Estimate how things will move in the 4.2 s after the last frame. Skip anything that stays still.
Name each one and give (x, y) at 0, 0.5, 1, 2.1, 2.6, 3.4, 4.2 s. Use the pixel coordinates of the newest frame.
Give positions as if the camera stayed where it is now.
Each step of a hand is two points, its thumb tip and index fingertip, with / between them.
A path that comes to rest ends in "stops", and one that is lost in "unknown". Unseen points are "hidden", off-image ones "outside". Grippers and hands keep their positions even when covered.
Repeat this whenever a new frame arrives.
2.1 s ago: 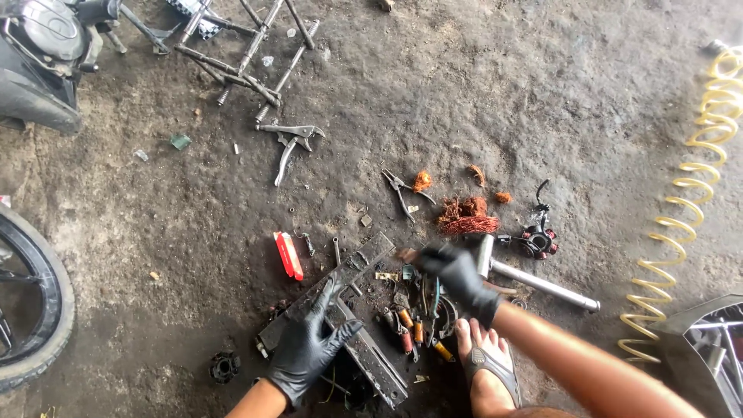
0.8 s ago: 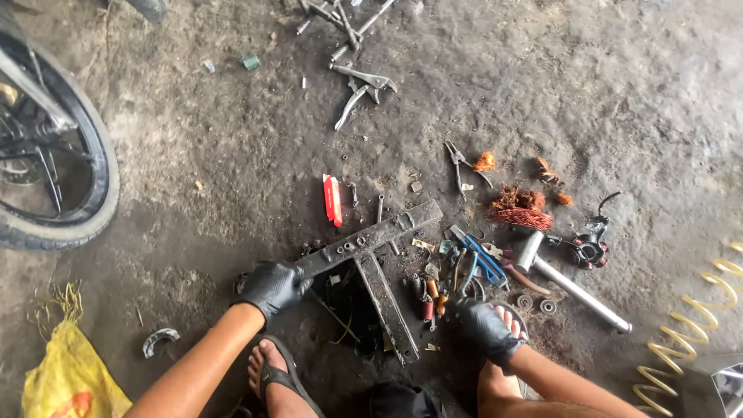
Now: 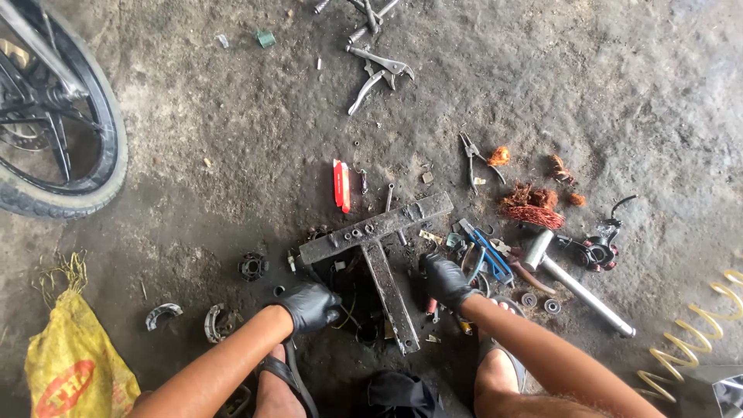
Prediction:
small metal cylinder part: (425, 262) (408, 279) (389, 262) (377, 249) (388, 266) (403, 256) (393, 235)
left hand: (333, 316)/(333, 310) (405, 304)/(406, 268) (384, 270)/(381, 250) (386, 257)/(388, 247) (381, 269)/(384, 256) (392, 263)/(395, 243) (362, 225)/(359, 211)
right hand: (429, 290)/(427, 271) (419, 273)/(417, 275) (416, 262)/(409, 259) (431, 284)/(427, 273) (397, 275)/(396, 264) (412, 268)/(405, 275) (399, 244)/(392, 241)

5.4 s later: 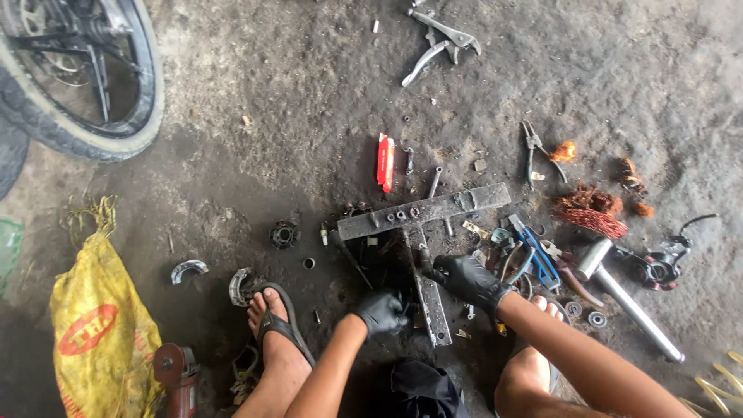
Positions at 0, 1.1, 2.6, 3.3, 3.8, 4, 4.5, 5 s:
steel hammer: (623, 298) (623, 298) (623, 298) (631, 287) (597, 266) (534, 228) (488, 219) (490, 215)
small metal cylinder part: (425, 262) (422, 262) (430, 263) (429, 262) (445, 202) stops
black wire with white connector: hidden (399, 229) (250, 198) stops
left hand: (403, 323)/(396, 313) (376, 301)/(385, 296) (427, 259)/(425, 238) (420, 266)/(429, 254) (445, 205)/(438, 195) stops
right hand: (426, 271)/(439, 271) (436, 256)/(433, 251) (445, 276)/(439, 261) (618, 289)/(641, 283) (582, 285)/(588, 269) (524, 256)/(531, 254) (497, 256)/(499, 243) (493, 249)/(501, 243)

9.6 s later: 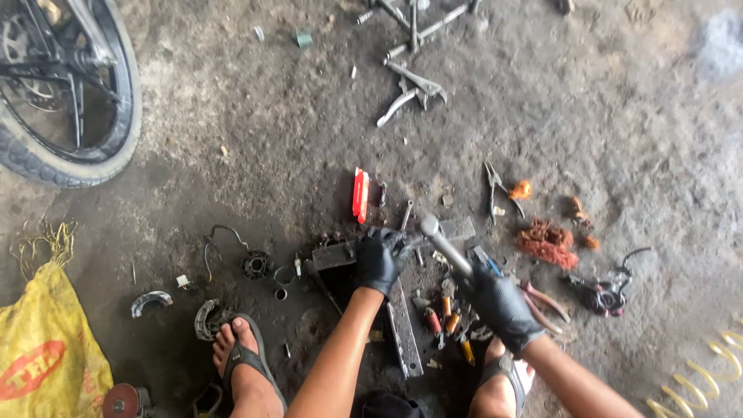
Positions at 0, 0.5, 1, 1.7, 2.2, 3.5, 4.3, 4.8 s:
steel hammer: (447, 250) (458, 245) (459, 240) (461, 261) (572, 284) (592, 343) stops
small metal cylinder part: (414, 242) (414, 243) (413, 243) (413, 241) (413, 240) (409, 242) (401, 248) (405, 247)
left hand: (408, 249)/(405, 240) (409, 249)/(400, 241) (410, 248)/(407, 239) (411, 246)/(403, 239) (410, 252)/(403, 232) (395, 248)/(391, 231) (395, 254)/(397, 239) (404, 255)/(400, 237)
right hand: (461, 284)/(464, 280) (471, 276)/(474, 278) (465, 276)/(472, 275) (468, 285)/(468, 272) (561, 320)/(566, 325) (494, 287)/(500, 284) (482, 278)/(489, 270) (478, 279)/(480, 269)

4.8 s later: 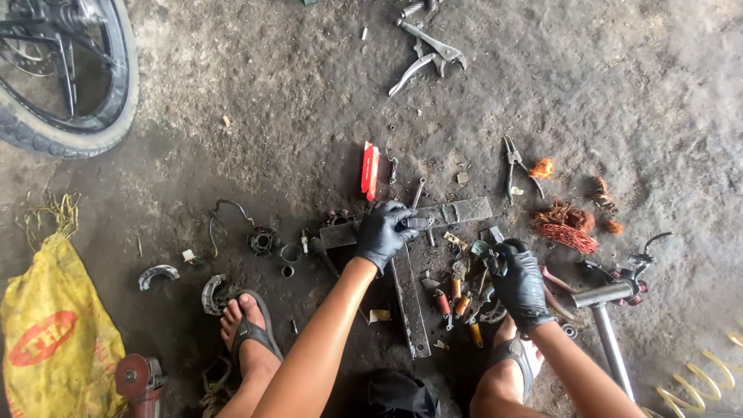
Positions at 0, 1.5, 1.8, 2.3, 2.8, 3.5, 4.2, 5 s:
round motor brush holder plate: hidden (329, 220) (304, 216) (294, 208) (336, 207) (453, 262) (438, 270) (466, 262)
left hand: (417, 230)/(413, 212) (331, 223)/(333, 218) (301, 213)/(298, 202) (289, 201)/(272, 182) (324, 210)/(323, 188) (445, 251)/(445, 237) (435, 253)/(432, 245) (402, 238)/(398, 234)
right hand: (491, 259)/(495, 249) (503, 274)/(499, 259) (509, 272)/(507, 259) (507, 271)/(506, 257) (481, 271)/(478, 257) (447, 279)/(439, 268) (443, 274)/(441, 289) (482, 258)/(470, 254)

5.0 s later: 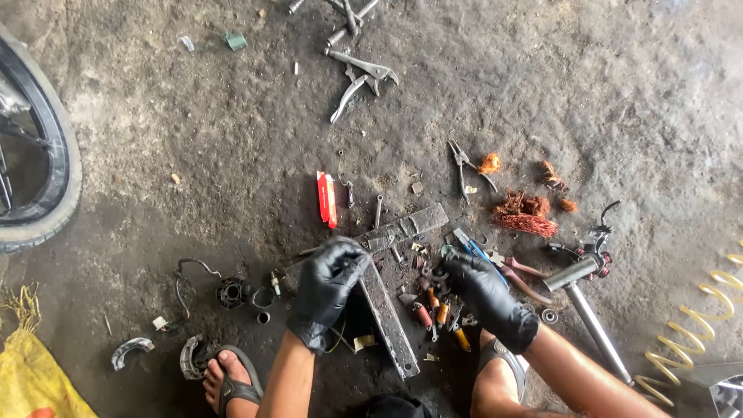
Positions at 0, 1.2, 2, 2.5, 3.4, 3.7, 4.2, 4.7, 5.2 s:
round motor brush holder plate: (439, 271) (409, 290) (430, 267) (435, 270) (688, 322) hidden hidden hidden hidden
short dark metal pin: (312, 252) (312, 252) (312, 252) (312, 252) (312, 252) (321, 252) (332, 253) (275, 273) (276, 242)
left hand: (366, 261)/(363, 257) (401, 256)/(393, 254) (411, 279)/(414, 277) (398, 271)/(400, 251) (284, 235)/(285, 227) (350, 242)/(350, 241) (321, 263)/(335, 256) (260, 246)/(270, 246) (278, 235)/(276, 244)
right hand: (453, 263)/(441, 261) (415, 291)/(415, 301) (445, 279)/(427, 280) (455, 285)/(441, 279) (493, 318)/(501, 320) (493, 320)/(505, 321) (507, 312)/(502, 294) (511, 319)/(514, 287) (570, 302)/(580, 298)

